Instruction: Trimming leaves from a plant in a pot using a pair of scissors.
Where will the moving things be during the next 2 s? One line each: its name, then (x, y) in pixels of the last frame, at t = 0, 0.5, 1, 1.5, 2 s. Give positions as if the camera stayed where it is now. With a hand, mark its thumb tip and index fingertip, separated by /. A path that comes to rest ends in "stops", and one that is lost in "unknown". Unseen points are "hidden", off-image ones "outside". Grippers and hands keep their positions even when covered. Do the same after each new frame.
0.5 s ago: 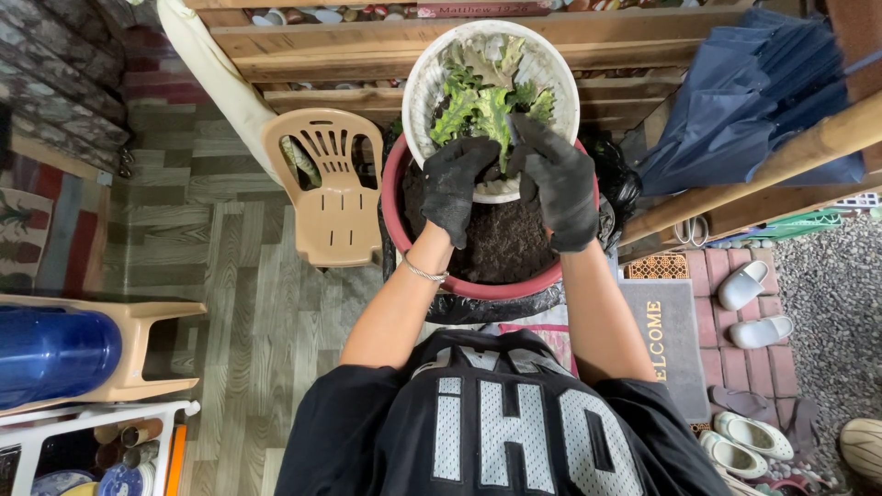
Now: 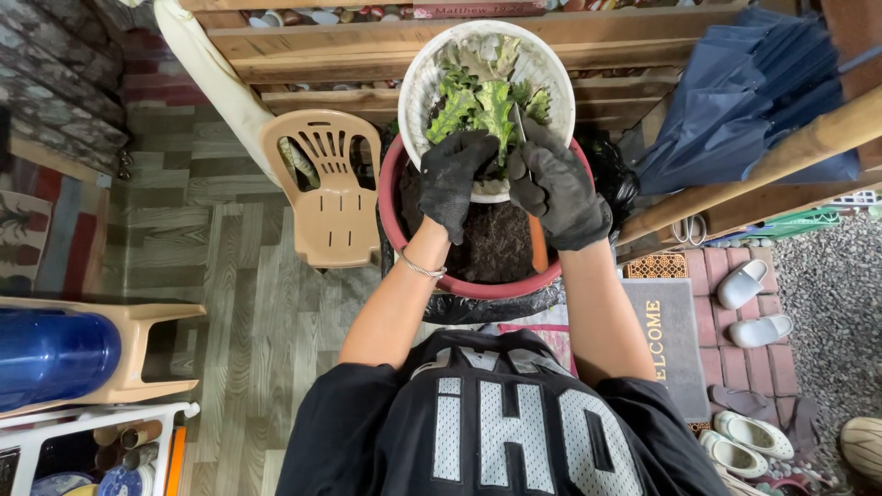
small metal scissors: (521, 128) (517, 133) (497, 140) (496, 139) (511, 139)
light green jagged plant stem: (496, 112) (488, 108) (479, 97) (476, 98) (484, 99)
right hand: (536, 152)/(518, 123) (526, 159)/(523, 123) (509, 161)/(512, 121) (514, 166)/(509, 124) (527, 165)/(515, 134)

